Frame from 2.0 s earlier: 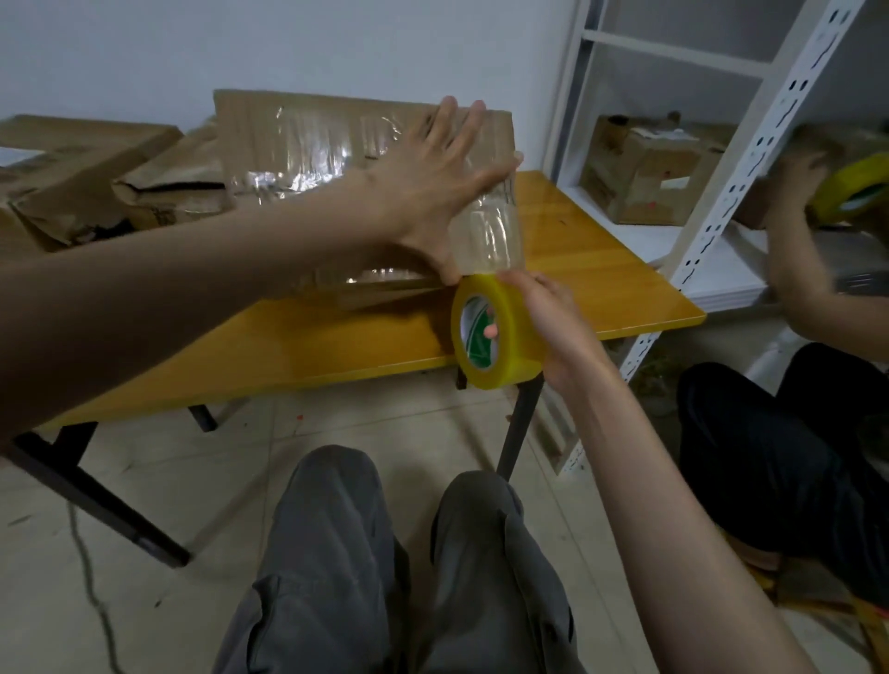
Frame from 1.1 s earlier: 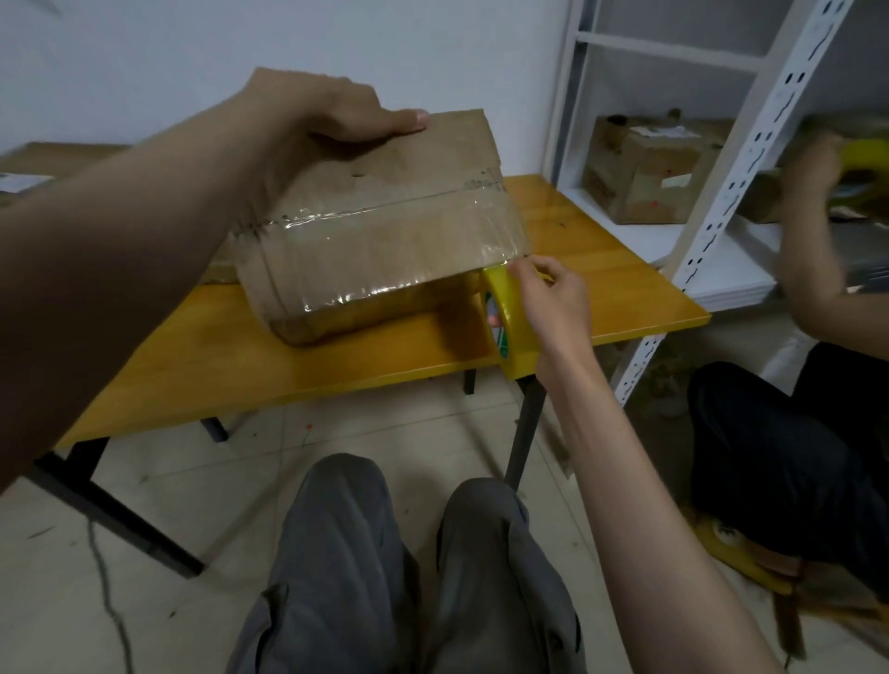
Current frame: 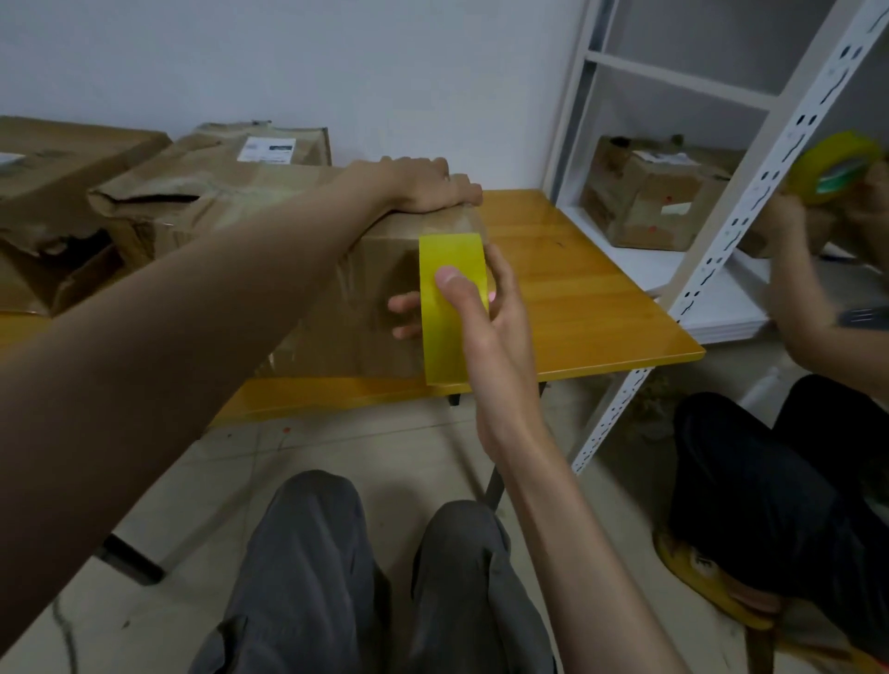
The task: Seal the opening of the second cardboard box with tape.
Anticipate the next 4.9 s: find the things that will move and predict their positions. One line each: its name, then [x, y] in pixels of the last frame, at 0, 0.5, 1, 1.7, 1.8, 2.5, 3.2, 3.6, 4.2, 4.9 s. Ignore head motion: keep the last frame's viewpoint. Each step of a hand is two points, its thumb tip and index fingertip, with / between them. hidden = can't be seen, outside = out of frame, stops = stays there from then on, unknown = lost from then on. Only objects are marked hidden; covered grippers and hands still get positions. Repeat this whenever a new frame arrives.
taped cardboard box with barcode label: [347, 271] [350, 273] [346, 278] [345, 283] [345, 283] [345, 285] [345, 284] [345, 284] [331, 300] [379, 229]
yellow tape roll: [454, 308] [438, 396] [435, 419] [423, 465] [425, 461] [424, 458] [435, 451] [431, 450] [434, 459] [506, 348]
left hand: [486, 195]/[441, 185] [484, 193]/[444, 189] [479, 200]/[444, 199] [482, 206]/[447, 203] [481, 207]/[448, 207] [476, 199]/[439, 199] [474, 200]/[440, 201] [482, 204]/[445, 207] [448, 281]/[473, 206] [481, 151]/[479, 148]
right hand: [441, 269]/[456, 240] [431, 356]/[437, 352] [429, 362]/[442, 381] [431, 432]/[410, 452] [428, 425]/[411, 447] [424, 415]/[415, 432] [428, 393]/[426, 424] [431, 392]/[433, 419] [431, 426]/[431, 435] [518, 312]/[501, 320]

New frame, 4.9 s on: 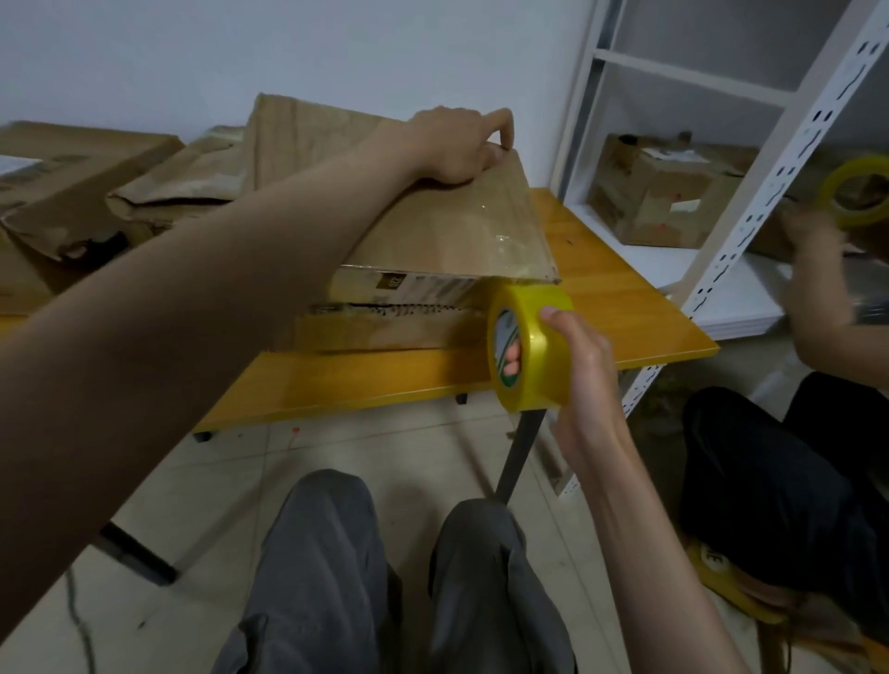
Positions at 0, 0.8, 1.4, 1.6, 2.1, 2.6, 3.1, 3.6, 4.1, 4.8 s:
taped cardboard box with barcode label: [396, 229] [372, 277] [368, 281] [349, 290] [339, 291] [333, 286] stops
yellow tape roll: [529, 346] [495, 374] [483, 391] [455, 412] [440, 463] [450, 453] [445, 453] [446, 453] [461, 449] [450, 472]
small pink cutter: [513, 303] [513, 303] [513, 303] [513, 303] [513, 303] [513, 303] [513, 303] [513, 303] [499, 326] [471, 374]
left hand: [498, 151]/[495, 148] [505, 257]/[474, 192] [486, 265]/[483, 204] [469, 281]/[479, 218] [473, 287]/[476, 222] [465, 295]/[448, 232] [430, 390]/[400, 419] [451, 400]/[472, 421] [459, 408]/[477, 427] [455, 434]/[466, 440]
right hand: [542, 310]/[522, 319] [498, 327]/[475, 351] [476, 357]/[468, 365] [445, 395]/[440, 391] [430, 415]/[417, 449] [449, 410]/[452, 423] [438, 417]/[451, 432] [485, 359]/[481, 405] [511, 293]/[506, 295] [483, 380]/[459, 365]

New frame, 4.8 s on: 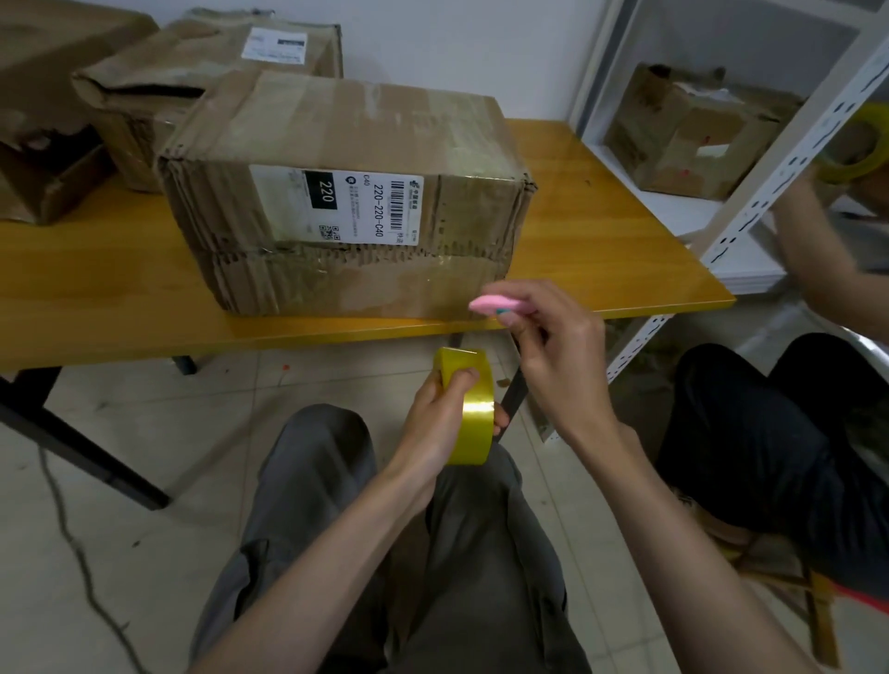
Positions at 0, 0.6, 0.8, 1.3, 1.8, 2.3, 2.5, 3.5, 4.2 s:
yellow tape roll: [465, 406] [473, 405] [468, 407] [466, 401] [465, 400] [467, 398] [464, 406] [464, 427] [459, 425]
small pink cutter: [497, 304] [478, 330] [477, 327] [473, 329] [512, 333] [521, 271] [523, 263] stops
left hand: [472, 368]/[483, 375] [481, 371]/[494, 371] [476, 372]/[486, 373] [475, 365]/[487, 367] [469, 361]/[480, 367] [465, 345]/[485, 362] [459, 345]/[481, 369] [463, 375]/[476, 392] [457, 375]/[471, 391]
right hand: [508, 313]/[484, 295] [484, 335]/[467, 327] [477, 332]/[464, 325] [476, 332]/[463, 324] [521, 338]/[508, 331] [528, 260]/[545, 242] [531, 279]/[522, 300] [459, 295]/[466, 324] [458, 268]/[527, 209]

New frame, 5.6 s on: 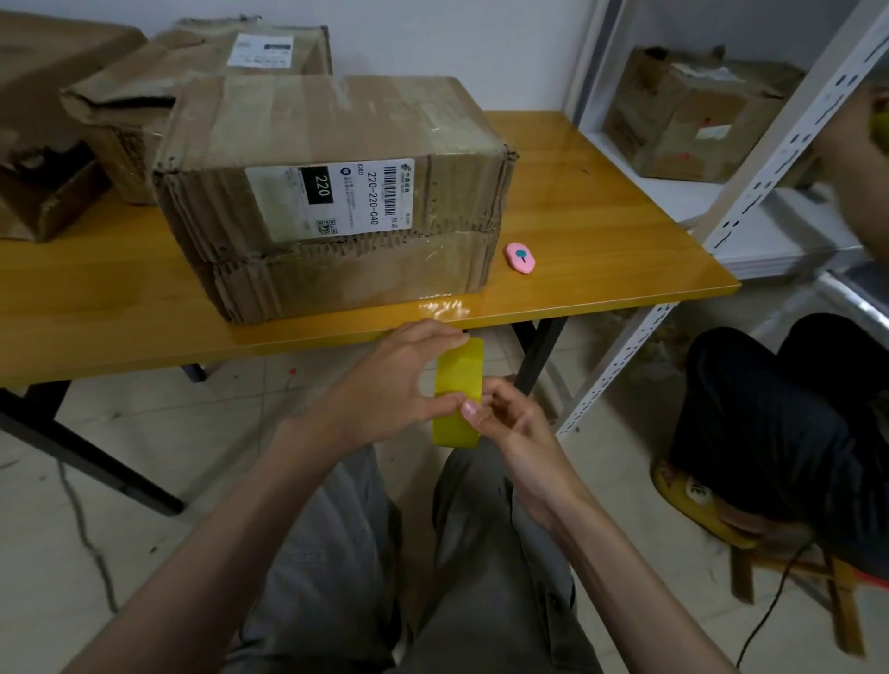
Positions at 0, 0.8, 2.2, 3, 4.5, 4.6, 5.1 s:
taped cardboard box with barcode label: [336, 195] [336, 195] [336, 195] [338, 191] [356, 209] [353, 207] [367, 198]
yellow tape roll: [458, 392] [460, 392] [539, 343] [613, 247] stops
left hand: [471, 397]/[469, 338] [444, 368]/[469, 333] [532, 295]/[522, 257] [401, 211]/[378, 109] [301, 47]/[282, 98] [304, 45]/[285, 79] [303, 162]/[256, 25]
right hand: [463, 399]/[454, 394] [460, 397]/[461, 398] [541, 341]/[571, 327] [551, 163]/[569, 145] [387, 50]/[422, 80] [401, 49]/[423, 71] [431, 7]/[452, 44]

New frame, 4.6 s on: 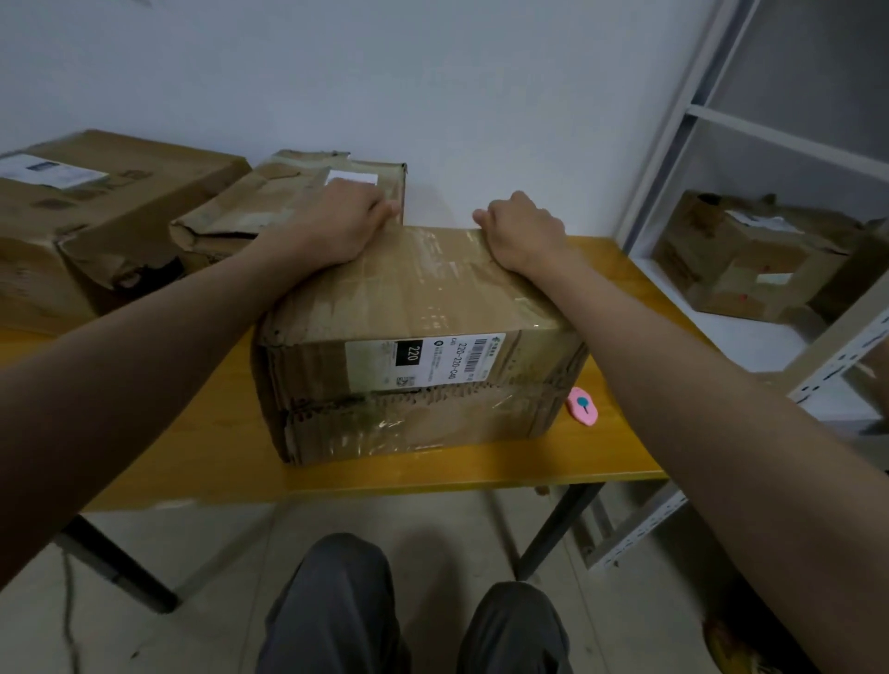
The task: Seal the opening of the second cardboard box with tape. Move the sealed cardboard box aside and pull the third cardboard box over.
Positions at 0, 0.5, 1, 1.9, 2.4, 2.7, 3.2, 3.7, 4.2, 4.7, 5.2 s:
taped cardboard box with barcode label: [417, 345] [433, 337] [432, 313] [426, 348] [419, 354] [423, 349] [418, 335] [420, 328] [427, 320] [490, 252] [507, 231]
worn cardboard box with creased top: [285, 208] [285, 208] [285, 208] [285, 208] [285, 208] [285, 208] [285, 208] [285, 208] [285, 208] [285, 208] [308, 240]
left hand: [394, 203]/[370, 223] [396, 354]/[370, 222] [301, 284]/[280, 263] [469, 273]/[423, 218] [485, 382]/[453, 265] [498, 362]/[474, 273] [478, 232]/[443, 242] [461, 213]/[447, 250] [300, 220]/[305, 227] [484, 248]/[455, 202] [251, 215]/[203, 225]
right hand: [481, 207]/[496, 221] [518, 183]/[529, 206] [616, 258]/[553, 269] [535, 265]/[555, 239] [575, 252]/[568, 241] [647, 283]/[650, 259] unknown

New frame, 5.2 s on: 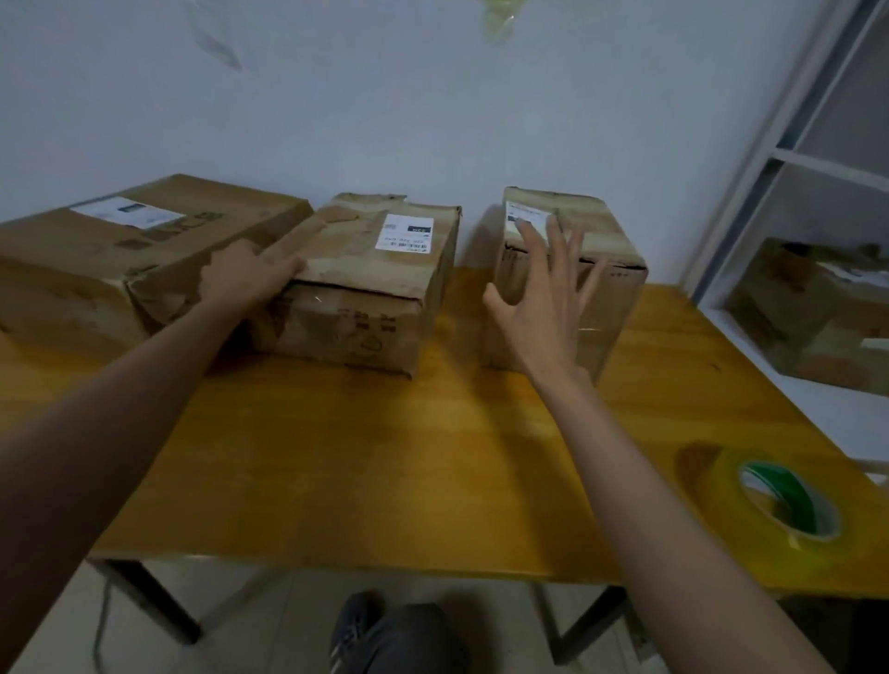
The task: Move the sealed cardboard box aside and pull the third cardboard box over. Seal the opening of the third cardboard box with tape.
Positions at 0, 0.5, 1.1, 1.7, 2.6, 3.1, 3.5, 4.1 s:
taped cardboard box with barcode label: [563, 278] [584, 282] stops
worn cardboard box with creased top: [358, 282] [431, 281] [472, 291] stops
large printed cardboard box with open flap: [132, 257] [132, 257] [130, 271] [133, 269] [147, 298] [309, 337] [272, 385] [8, 521]
left hand: [306, 258]/[261, 266] [361, 267]/[355, 270] [56, 221]/[39, 202] [49, 245]/[20, 250] [65, 236]/[118, 345] [439, 299]/[405, 373] [117, 28]/[82, 117] [83, 308]/[70, 243]
right hand: [490, 287]/[519, 228] [517, 281]/[534, 249] [203, 307]/[228, 313] [193, 335]/[193, 338] [293, 127]/[311, 127] [499, 149]/[509, 139] [357, 156]/[368, 170] [36, 368]/outside

